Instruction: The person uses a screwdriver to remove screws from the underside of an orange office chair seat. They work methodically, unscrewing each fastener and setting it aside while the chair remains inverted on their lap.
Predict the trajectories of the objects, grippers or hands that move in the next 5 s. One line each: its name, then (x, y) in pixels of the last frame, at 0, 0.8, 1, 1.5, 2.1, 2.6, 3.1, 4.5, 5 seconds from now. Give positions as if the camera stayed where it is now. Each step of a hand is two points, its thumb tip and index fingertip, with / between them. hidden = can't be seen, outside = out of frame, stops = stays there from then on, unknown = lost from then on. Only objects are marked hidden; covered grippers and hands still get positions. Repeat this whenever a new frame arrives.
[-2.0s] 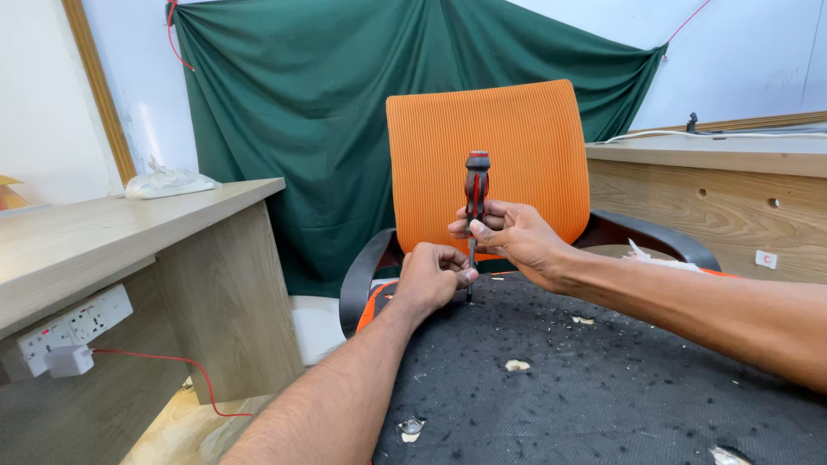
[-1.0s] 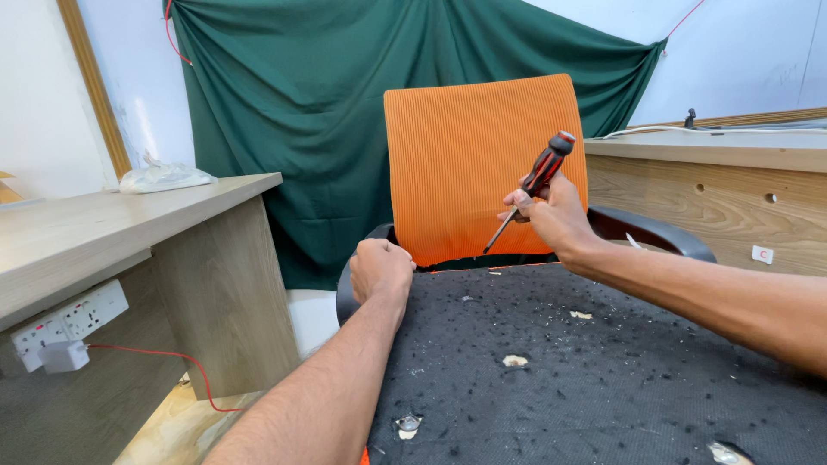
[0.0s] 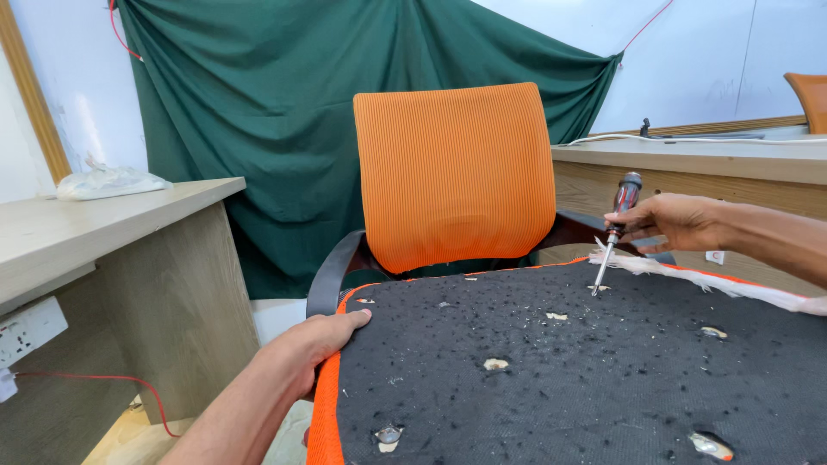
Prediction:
red and black screwdriver: (618, 225) (665, 229) (641, 227) (626, 203) (661, 215) (669, 221) (654, 228) (662, 214) (630, 243)
orange seat cushion with black underside: (562, 359) (552, 349) (541, 340) (541, 331) (548, 333) (540, 326) stops
left hand: (366, 316)/(362, 345) (359, 310)/(342, 329) (363, 304)/(343, 321) (364, 299)/(331, 312) (736, 440)/(627, 351) (664, 405)/(601, 323) (622, 296)/(608, 272) (632, 266)/(624, 265) (575, 247)/(585, 247)
right hand: (613, 217)/(613, 227) (658, 212)/(640, 225) (639, 215)/(629, 227) (613, 198)/(618, 211) (649, 206)/(659, 209) (662, 212)/(657, 221) (641, 233)/(636, 227) (654, 224)/(646, 210) (664, 245)/(608, 234)

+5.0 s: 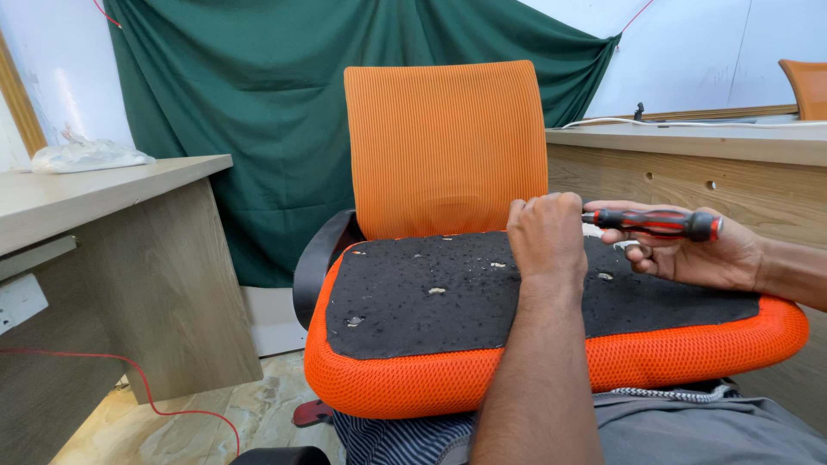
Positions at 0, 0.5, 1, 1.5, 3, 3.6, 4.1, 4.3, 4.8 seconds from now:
red and black screwdriver: (615, 220) (600, 212) (631, 202) (620, 204) (569, 218) (560, 224) (470, 220) (404, 223) (372, 226)
left hand: (562, 223)/(571, 224) (568, 219)/(561, 174) (468, 280)/(464, 274) (460, 290)/(464, 293) (423, 274)/(435, 286) (399, 265)/(415, 273) (318, 271)/(328, 277) (322, 271)/(325, 277) (325, 270)/(321, 277)
right hand: (648, 221)/(594, 212) (628, 232)/(602, 242) (600, 246)/(611, 233) (601, 251)/(607, 234) (566, 259)/(547, 247) (553, 272)/(538, 256) (459, 258)/(459, 261) (388, 266)/(391, 256) (360, 266)/(356, 254)

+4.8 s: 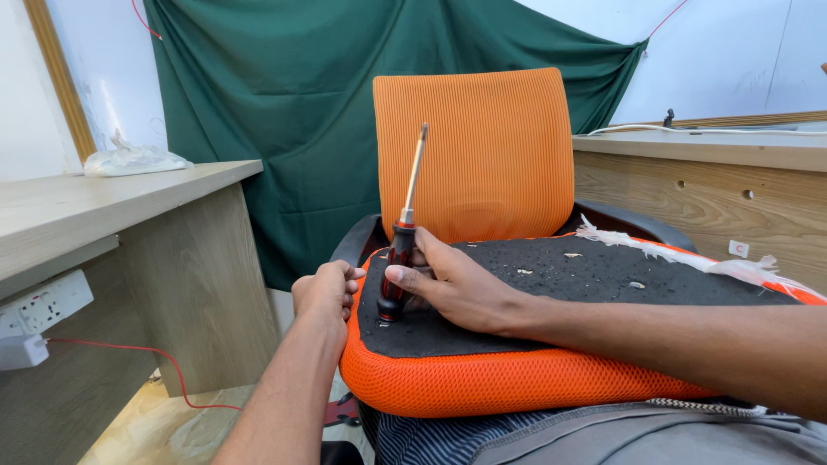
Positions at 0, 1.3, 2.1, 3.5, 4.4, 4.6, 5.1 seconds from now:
red and black screwdriver: (404, 230) (403, 229) (566, 208) (766, 243) (592, 212) (580, 216) (495, 216)
orange seat cushion with black underside: (548, 301) (548, 301) (548, 304) (585, 331) (589, 346) (593, 356) (621, 358)
left hand: (355, 273)/(351, 279) (354, 275)/(358, 279) (367, 286)/(351, 287) (361, 299)/(331, 351) (445, 249)/(423, 258) (435, 256)/(419, 265) (381, 273)/(398, 265)
right hand: (394, 268)/(388, 257) (388, 279)/(385, 255) (548, 202)/(553, 221) (723, 241)/(753, 258) (580, 243)/(585, 250) (570, 243)/(574, 259) (475, 240)/(473, 251)

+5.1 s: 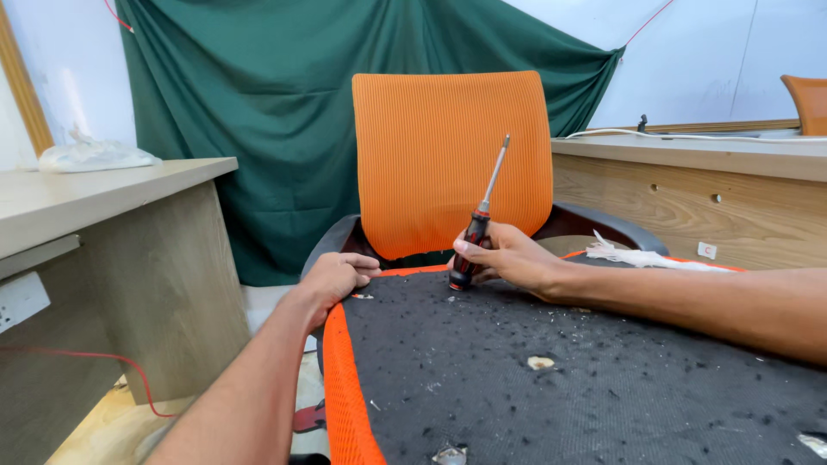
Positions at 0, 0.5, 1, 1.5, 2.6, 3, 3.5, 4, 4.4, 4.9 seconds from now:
red and black screwdriver: (479, 218) (474, 219) (469, 218) (467, 216) (472, 214) (506, 195) (534, 203) (499, 198) (475, 211) (478, 210)
right hand: (459, 242)/(457, 253) (457, 237)/(455, 251) (454, 244)/(450, 249) (455, 246)/(452, 250) (457, 244)/(453, 247) (491, 210)/(489, 220) (512, 217)/(513, 221) (481, 217)/(477, 223) (463, 237)/(460, 239) (469, 239)/(461, 231)

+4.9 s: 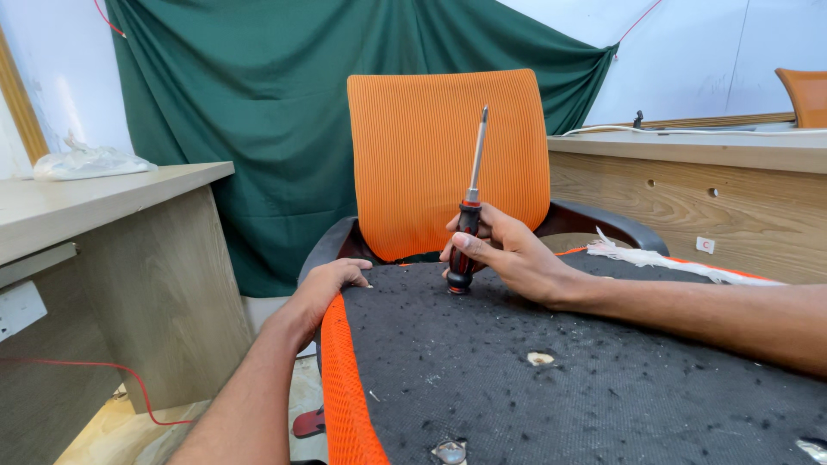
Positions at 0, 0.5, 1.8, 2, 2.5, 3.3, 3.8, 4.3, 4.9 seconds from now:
red and black screwdriver: (470, 208) (508, 209) (613, 221) (612, 237) (647, 240) (602, 251) (584, 251) (573, 228) (560, 209)
orange seat cushion with black underside: (600, 359) (600, 359) (575, 344) (547, 322) (551, 322) (534, 310) (531, 310) (514, 298) (514, 294)
left hand: (363, 282)/(372, 269) (365, 273)/(371, 260) (365, 293)/(370, 292) (361, 278)/(368, 279) (374, 314)/(369, 343) (365, 284)/(344, 298) (667, 390)/(584, 351) (630, 371)/(561, 328) (497, 271)/(500, 287)
right hand: (462, 237)/(454, 230) (499, 222)/(510, 233) (581, 240)/(625, 256) (582, 256)/(621, 270) (626, 263)/(672, 265) (591, 268)/(609, 264) (577, 266)/(591, 264) (583, 224)/(589, 216) (548, 191)/(561, 185)

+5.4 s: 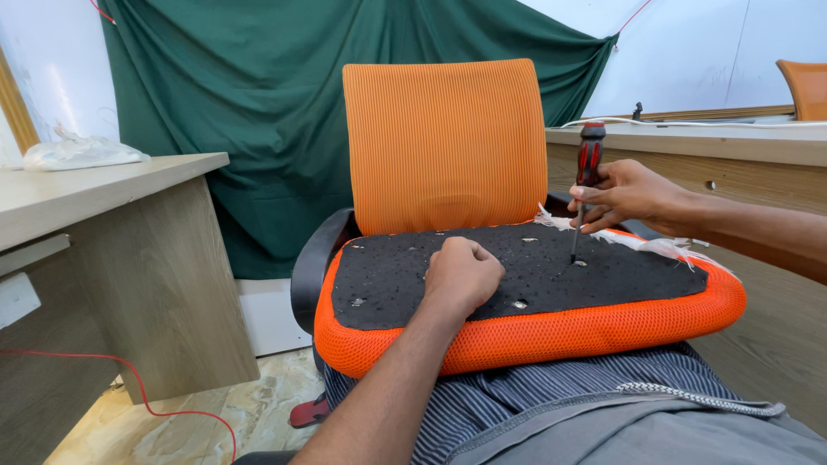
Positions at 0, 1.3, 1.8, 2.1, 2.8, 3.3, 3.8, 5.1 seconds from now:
red and black screwdriver: (584, 189) (551, 204) (543, 208) stops
left hand: (490, 271)/(496, 274) (529, 281)/(527, 268) (529, 283)/(530, 277) (528, 287)/(528, 278) (531, 293)/(524, 285) (540, 283)/(529, 274) (533, 268)/(538, 266) (538, 275)/(522, 273)
right hand: (572, 188)/(573, 194) (547, 208)/(541, 202) (539, 214)/(527, 205) (541, 221)/(526, 214) (546, 218)/(524, 199) (546, 210)/(522, 193) (548, 204)/(524, 190) (541, 216)/(517, 185)

